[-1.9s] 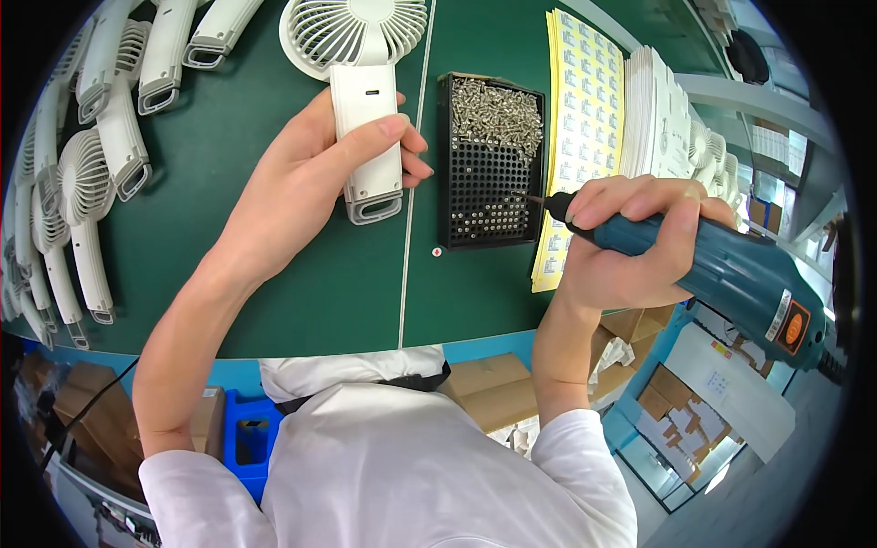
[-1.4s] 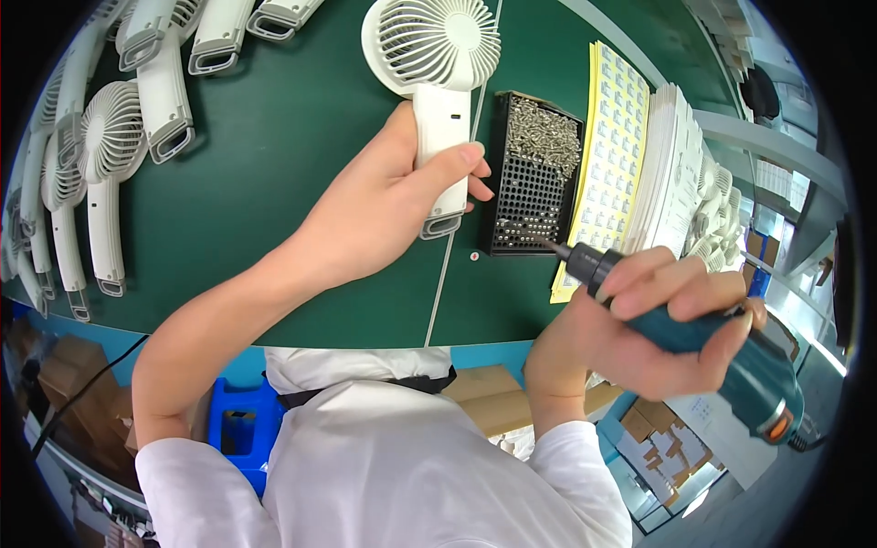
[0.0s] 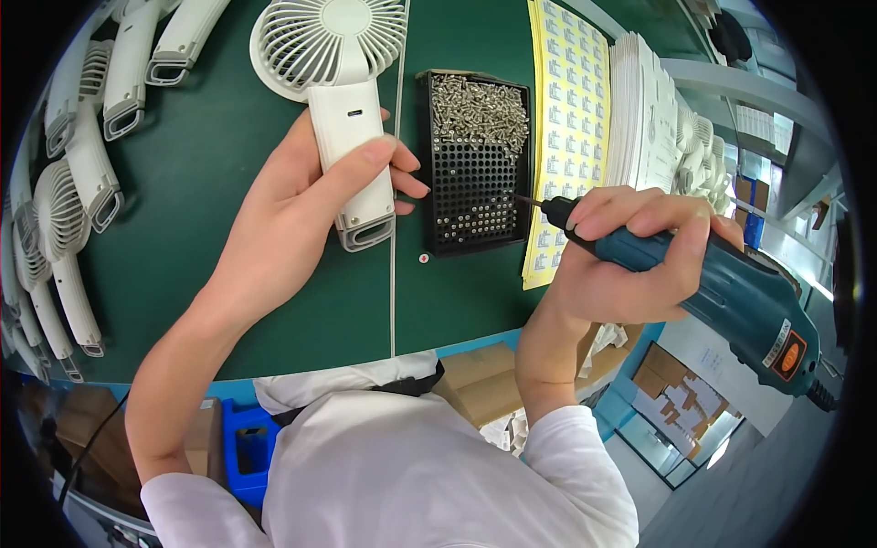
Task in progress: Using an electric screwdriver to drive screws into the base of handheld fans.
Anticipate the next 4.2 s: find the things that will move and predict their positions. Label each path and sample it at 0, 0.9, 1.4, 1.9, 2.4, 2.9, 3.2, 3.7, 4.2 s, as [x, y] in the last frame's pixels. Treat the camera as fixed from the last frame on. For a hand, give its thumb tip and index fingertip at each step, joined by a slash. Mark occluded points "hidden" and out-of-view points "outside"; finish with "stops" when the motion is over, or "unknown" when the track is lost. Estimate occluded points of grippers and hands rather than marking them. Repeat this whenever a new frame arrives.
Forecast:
teal electric screwdriver: [699, 274] [663, 341] [645, 320] [721, 308] [718, 272] [712, 262] [700, 252] [672, 221] [653, 212]
white handheld fan: [343, 107] [353, 109] [358, 108] [250, 224] [108, 307] [98, 322] stops
white handheld fan: hidden hidden hidden hidden hidden hidden hidden outside [687, 116]
white handheld fan: hidden hidden hidden outside outside outside outside outside [657, 163]
left hand: [383, 138]/[393, 119] [390, 142]/[397, 120] [391, 142]/[400, 127] [265, 281]/[212, 237] [131, 342]/[92, 331] unknown
right hand: [706, 223]/[720, 200] [739, 336]/[746, 272] [700, 276]/[706, 205] [740, 264]/[753, 248] [727, 232]/[734, 219] [698, 220]/[709, 207] [673, 204]/[685, 192] [642, 168]/[662, 161] [617, 166]/[653, 159]

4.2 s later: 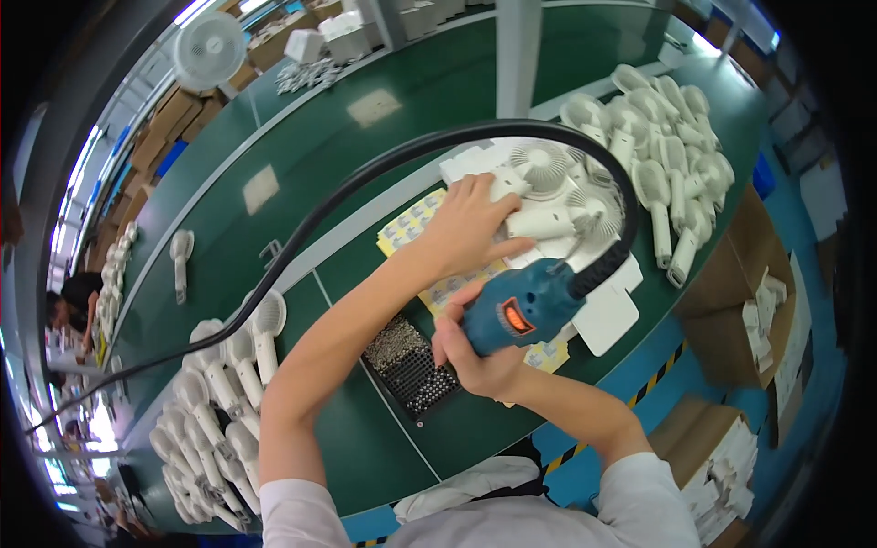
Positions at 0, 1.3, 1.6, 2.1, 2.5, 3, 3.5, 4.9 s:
teal electric screwdriver: [514, 310] [528, 304] [504, 324] [485, 342] [471, 361] [374, 446] [377, 436] [382, 436]
white handheld fan: [181, 260] [193, 290] [292, 390] [307, 402] [309, 410] [305, 413] [300, 417] [297, 417]
left hand: [526, 249]/[522, 203] [221, 273]/[223, 257] [352, 379]/[347, 363] [363, 385]/[366, 365] [377, 394]/[379, 371] [382, 389]/[381, 368] [378, 390]/[379, 366] [366, 384]/[377, 374]
right hand: [447, 323]/[462, 295] [492, 287]/[495, 267] [467, 304]/[474, 273] [443, 320]/[451, 289] [435, 334]/[440, 305] [363, 443]/[338, 414] [362, 425]/[337, 400] [370, 425]/[353, 397]

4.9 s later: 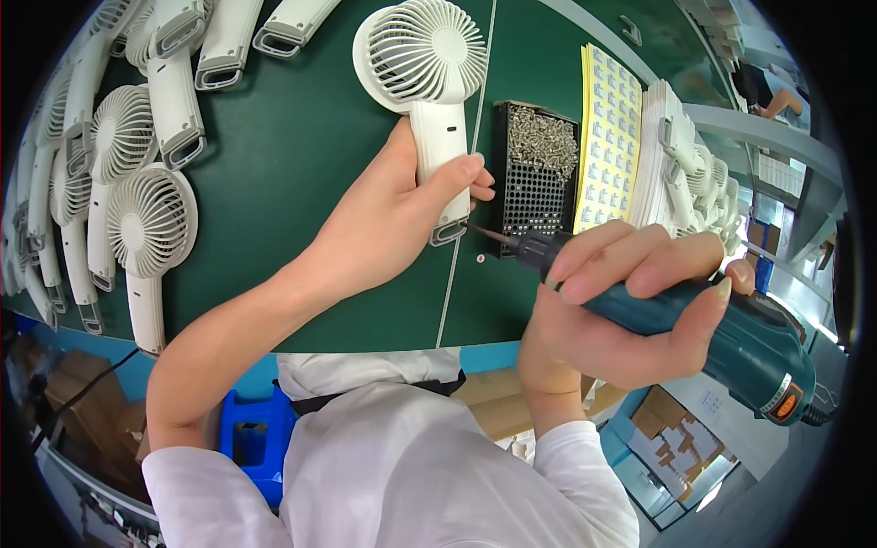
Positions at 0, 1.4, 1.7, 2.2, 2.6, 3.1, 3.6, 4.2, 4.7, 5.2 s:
teal electric screwdriver: [678, 315] [664, 320] [660, 322] [695, 300] [697, 296] [696, 314] [685, 313] [677, 309] [676, 309] [662, 325]
right hand: [731, 309]/[736, 255] [715, 313]/[719, 254] [711, 308]/[716, 255] [705, 255]/[720, 231] [695, 252]/[714, 230] [730, 280]/[737, 248] [725, 291]/[728, 237] [719, 283]/[723, 237] [716, 291]/[722, 247] [701, 301]/[709, 260]

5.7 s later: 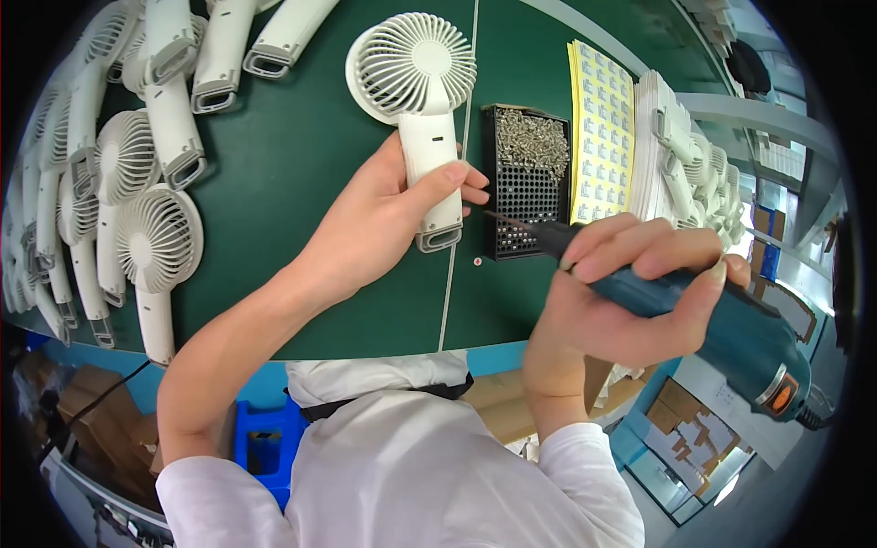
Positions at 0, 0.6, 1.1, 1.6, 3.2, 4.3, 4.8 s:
teal electric screwdriver: [692, 312] [708, 257] [710, 244] [696, 241] [659, 230] [643, 209] [635, 219]
white handheld fan: [425, 130] [261, 216] [235, 212] stops
left hand: [461, 161]/[461, 153] [264, 268]/[219, 237] unknown
right hand: [722, 286]/[730, 243] [713, 213]/[719, 204] [695, 195]/[704, 181] [670, 196]/[679, 184] [623, 185]/[649, 179] [606, 165]/[636, 168] [597, 173]/[628, 174]

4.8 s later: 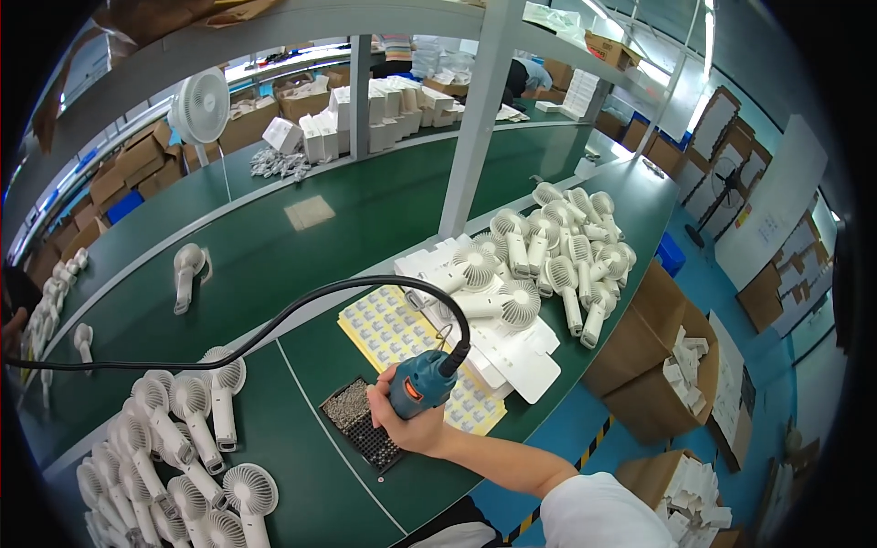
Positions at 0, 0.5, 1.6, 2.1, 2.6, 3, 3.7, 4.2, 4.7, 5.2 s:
teal electric screwdriver: [419, 385] [460, 370] [448, 365] [429, 376] [425, 381] [417, 392] [363, 459] [358, 461] [348, 477] [388, 442]
white handheld fan: [186, 274] [186, 274] [224, 370] [288, 443] stops
right hand: [371, 393]/[382, 377] [411, 374]/[421, 353] [403, 365]/[409, 337] [387, 373]/[395, 343] [390, 376]/[394, 353] [384, 380]/[388, 364] [357, 438]/[336, 417] [354, 443]/[333, 424] [339, 460]/[330, 439] [380, 416]/[363, 403]

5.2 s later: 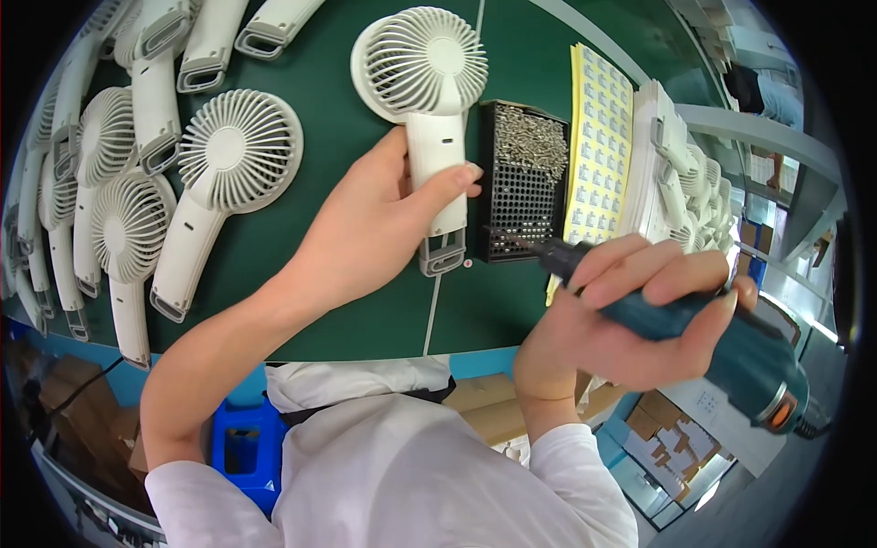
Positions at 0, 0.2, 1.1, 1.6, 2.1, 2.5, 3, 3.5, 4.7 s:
teal electric screwdriver: [692, 329] [700, 297] [692, 289] [689, 308] [676, 331] [671, 326] [718, 301] [705, 256] [704, 272]
white handheld fan: [433, 130] [424, 130] [421, 130] [423, 130] [426, 133] [434, 131] [444, 152] [86, 188] hidden
left hand: [466, 169]/[460, 152] [460, 165]/[456, 150] [459, 163]/[452, 149] [461, 161]/[456, 147] [463, 165]/[459, 152] [465, 166]/[461, 155] [437, 229]/[387, 158] [106, 218]/[67, 192] outside
right hand: [731, 303]/[730, 262] [705, 249]/[728, 227] [687, 239]/[686, 234] [684, 248]/[704, 237] [712, 315]/[724, 272] [690, 286]/[703, 245] [735, 268]/[744, 252] [711, 216]/[713, 210] [685, 226]/[696, 215]

